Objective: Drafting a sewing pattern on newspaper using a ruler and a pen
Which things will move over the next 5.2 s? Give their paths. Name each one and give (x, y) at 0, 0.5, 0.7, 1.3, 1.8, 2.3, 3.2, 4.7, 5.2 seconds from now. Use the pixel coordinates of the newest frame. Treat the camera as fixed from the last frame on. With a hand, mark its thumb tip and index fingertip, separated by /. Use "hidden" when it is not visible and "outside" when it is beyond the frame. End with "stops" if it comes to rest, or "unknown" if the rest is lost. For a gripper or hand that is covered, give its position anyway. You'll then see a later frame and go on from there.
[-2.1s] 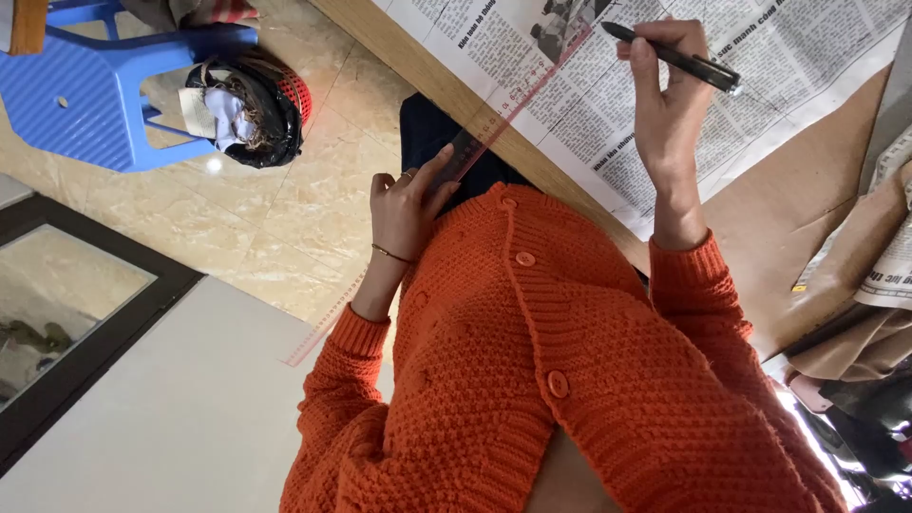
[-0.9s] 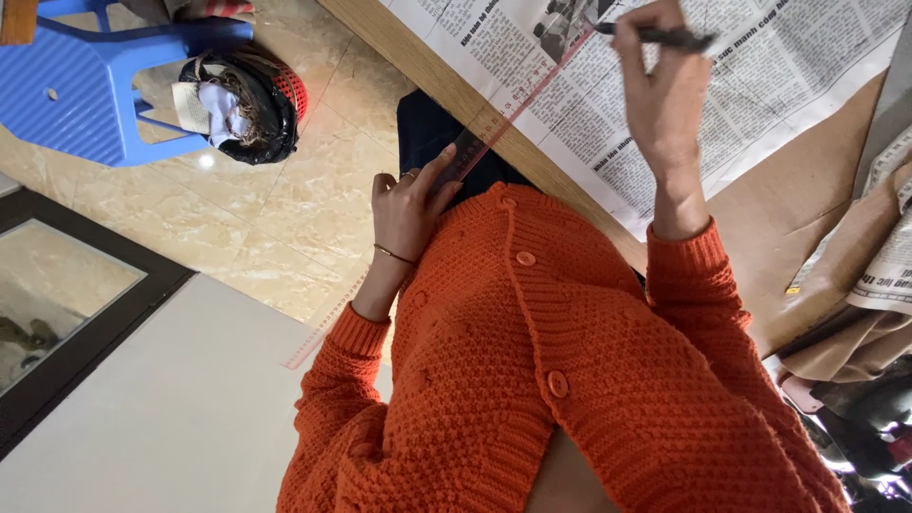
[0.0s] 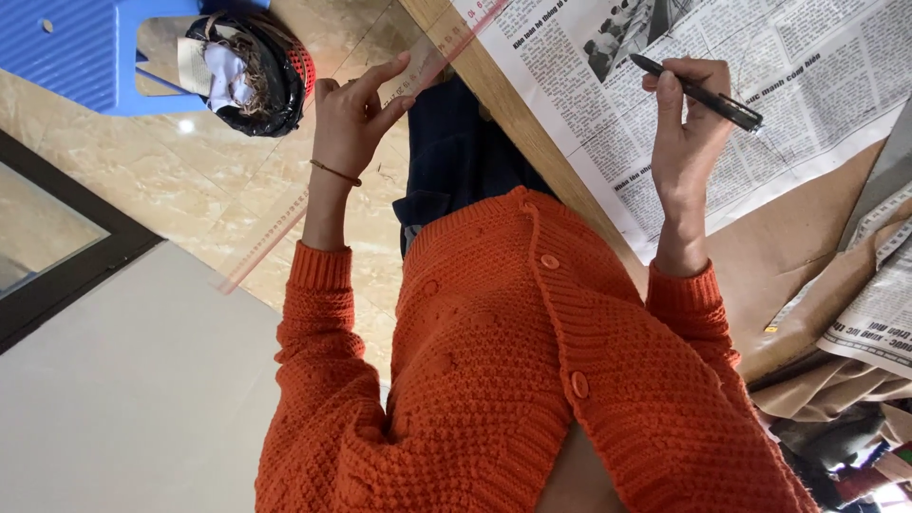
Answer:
clear ruler with red markings: (403, 94) (398, 97) (394, 98) (397, 97) (448, 92) outside outside outside outside
black pen: (697, 93) (658, 9) (661, 15) (671, 32) (680, 47) (715, 138) (741, 118) (745, 124) (752, 117)
left hand: (412, 99)/(404, 61) (416, 100)/(405, 64) (418, 99)/(405, 62) (421, 98)/(407, 63) (446, 121)/(450, 71) (544, 16)/outside outside outside (507, 28)/outside
right hand: (669, 74)/(668, 68) outside outside/(612, 13) unknown

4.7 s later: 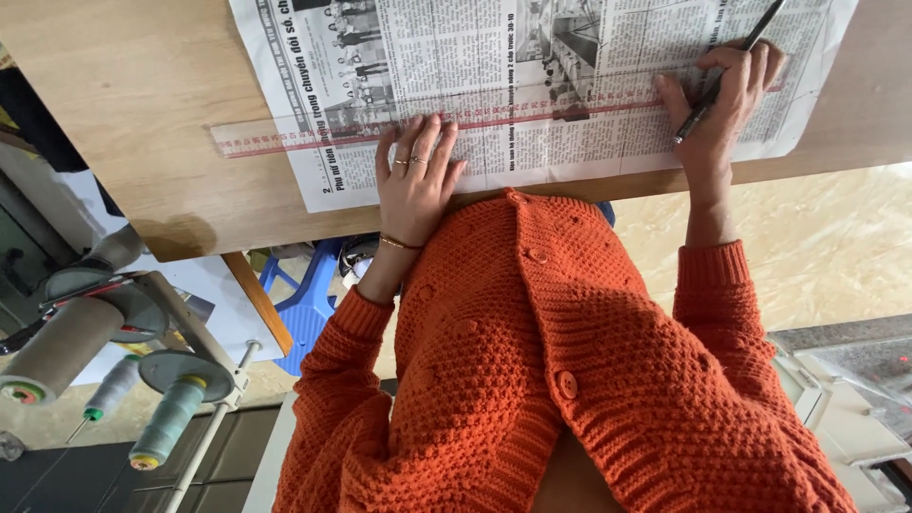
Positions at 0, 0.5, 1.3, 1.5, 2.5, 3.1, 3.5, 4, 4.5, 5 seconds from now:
clear ruler with red markings: (499, 110) (496, 108) (491, 107) (490, 110) (510, 105) (506, 93) (530, 167) (574, 187) (577, 187) (549, 200)
black pen: (728, 71) (727, 71) (477, 81) (593, 78) (654, 76) (756, 111) (781, 89) (693, 93) (670, 104) (814, 111)
left hand: (469, 158)/(454, 123) (489, 165)/(484, 118) (493, 168)/(492, 121) (495, 167)/(499, 111) (495, 163)/(498, 116) (504, 111)/(471, 78) (535, 178)/(524, 144) (570, 185)/(563, 165) (575, 182)/(564, 165) (546, 221)/(520, 199)
right hand: (661, 69)/(703, 67) (665, 67)/(700, 59) (444, 87)/(457, 84) (555, 79)/(566, 80) (621, 72)/(632, 77) (736, 94)/(738, 94) (783, 88)/(753, 77) (669, 98)/(663, 90) (647, 101)/(650, 101) (787, 116)/(746, 97)

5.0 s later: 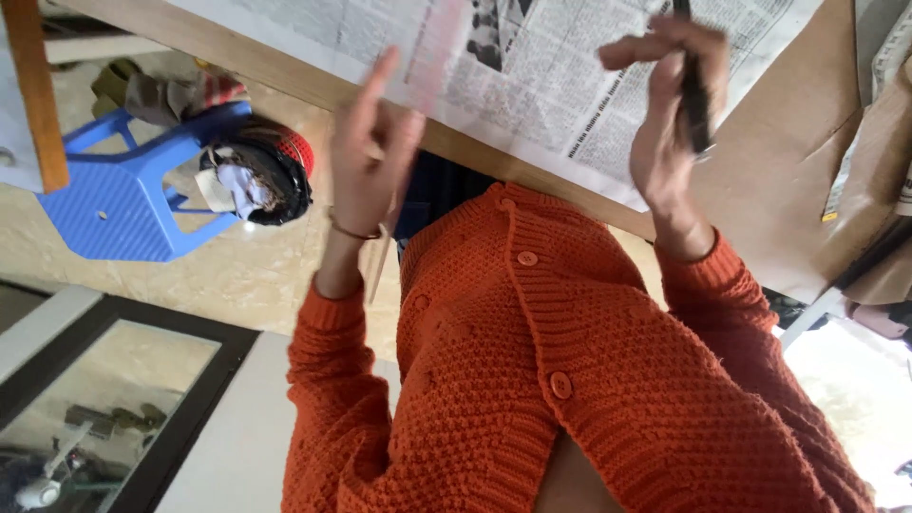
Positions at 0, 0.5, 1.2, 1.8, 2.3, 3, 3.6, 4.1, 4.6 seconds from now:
clear ruler with red markings: (420, 86) outside outside outside outside outside outside outside outside
black pen: (691, 74) (553, 48) (610, 36) (593, 11) (576, 15) (593, 8) outside outside (557, 16)
left hand: (408, 112)/(388, 61) outside outside outside outside outside outside outside outside
right hand: (669, 62)/(643, 36) (501, 45)/(521, 57) (585, 5)/(586, 6) outside/(569, 5) outside/(556, 3) outside/(568, 3) outside outside outside/(532, 5)

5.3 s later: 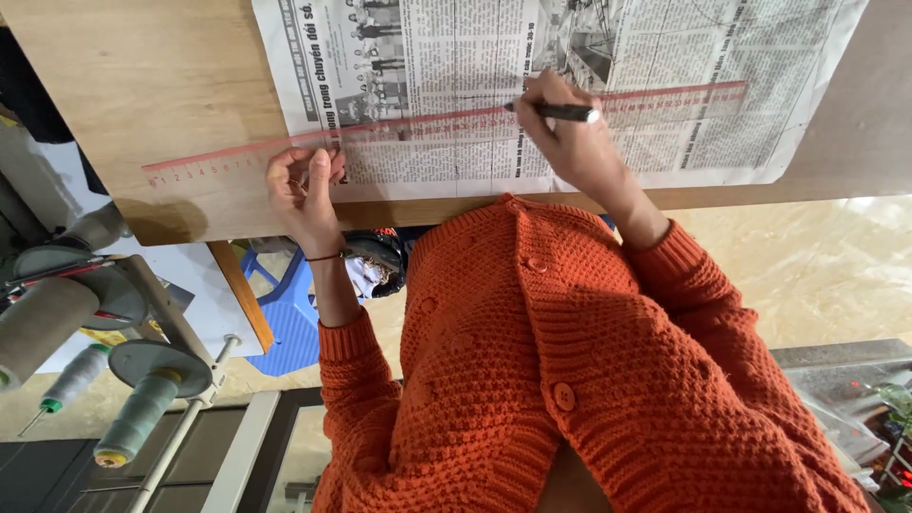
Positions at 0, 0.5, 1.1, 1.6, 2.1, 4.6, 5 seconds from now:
clear ruler with red markings: (445, 130) (442, 128) (446, 126) (450, 144) (454, 180) (393, 58) (392, 57)
black pen: (553, 111) (564, 112) (516, 113) (623, 131) (587, 226) hidden (519, 136)
left hand: (318, 154)/(308, 157) (317, 148)/(307, 150) (320, 140)/(309, 143) (320, 160)/(307, 158) (480, 200)/(488, 178) (396, 67)/(428, 41) (398, 70)/(428, 43)
right hand: (530, 102)/(533, 108) (528, 103)/(536, 111) (482, 106)/(490, 110) (588, 119)/(587, 110) (563, 221)/(569, 224) unknown

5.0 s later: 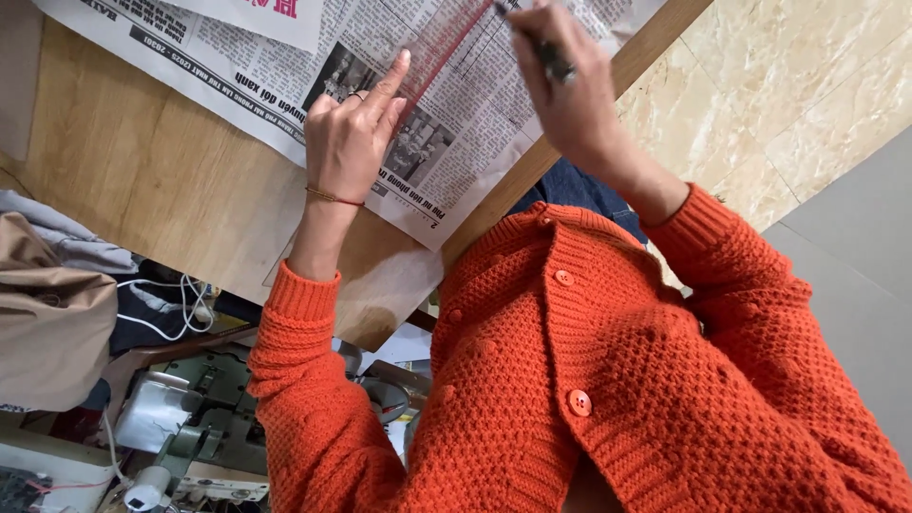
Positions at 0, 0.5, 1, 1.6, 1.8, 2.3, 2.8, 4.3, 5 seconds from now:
clear ruler with red markings: (390, 97) (392, 96) (391, 97) (393, 97) (394, 93) (436, 139) (608, 5) (613, 147) (591, 174)
black pen: (539, 46) (546, 36) (519, 49) (513, 52) (472, 108) (707, 137) (723, 121) (684, 163) (656, 170)
left hand: (404, 100)/(402, 57) (405, 98)/(403, 56) (405, 99)/(402, 58) (406, 96)/(403, 58) (407, 96)/(405, 56) (412, 161)/(406, 129) (654, 182)/(657, 151) (450, 60)/(405, 0) (454, 60)/outside
right hand: (532, 21)/(523, 19) (517, 30)/(519, 29) (493, 49)/(490, 45) (482, 53)/(484, 47) (460, 101)/(456, 92) (685, 160)/(670, 151) (680, 136)/(691, 144) (651, 163)/(668, 177) (621, 176)/(634, 185)

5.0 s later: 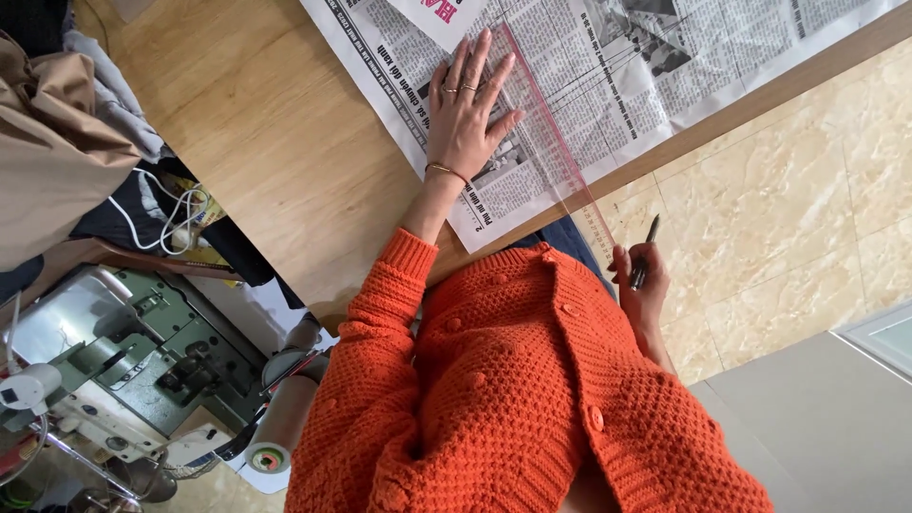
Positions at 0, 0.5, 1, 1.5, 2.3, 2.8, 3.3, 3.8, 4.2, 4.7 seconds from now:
clear ruler with red markings: (596, 235) (597, 229) (592, 223) (594, 214) (596, 210) (595, 210) (599, 218) (614, 250) stops
black pen: (644, 252) (642, 240) (650, 226) (649, 223) (649, 221) (648, 220) (648, 220) (656, 247) (651, 242) (650, 242)
left hand: (523, 110)/(510, 53) (524, 111)/(511, 51) (523, 106)/(503, 44) (528, 106)/(504, 47) (528, 104)/(503, 47) (528, 105)/(503, 47) (530, 104)/(505, 47) (536, 132)/(533, 110) stops
right hand: (616, 248)/(624, 260) (609, 236)/(621, 242) (612, 226)/(627, 231) (613, 224)/(627, 229) (613, 221)/(626, 229) (614, 221)/(626, 229) (613, 221)/(627, 228) (624, 243)/(638, 253) (619, 239)/(632, 250) (616, 238)/(631, 250)

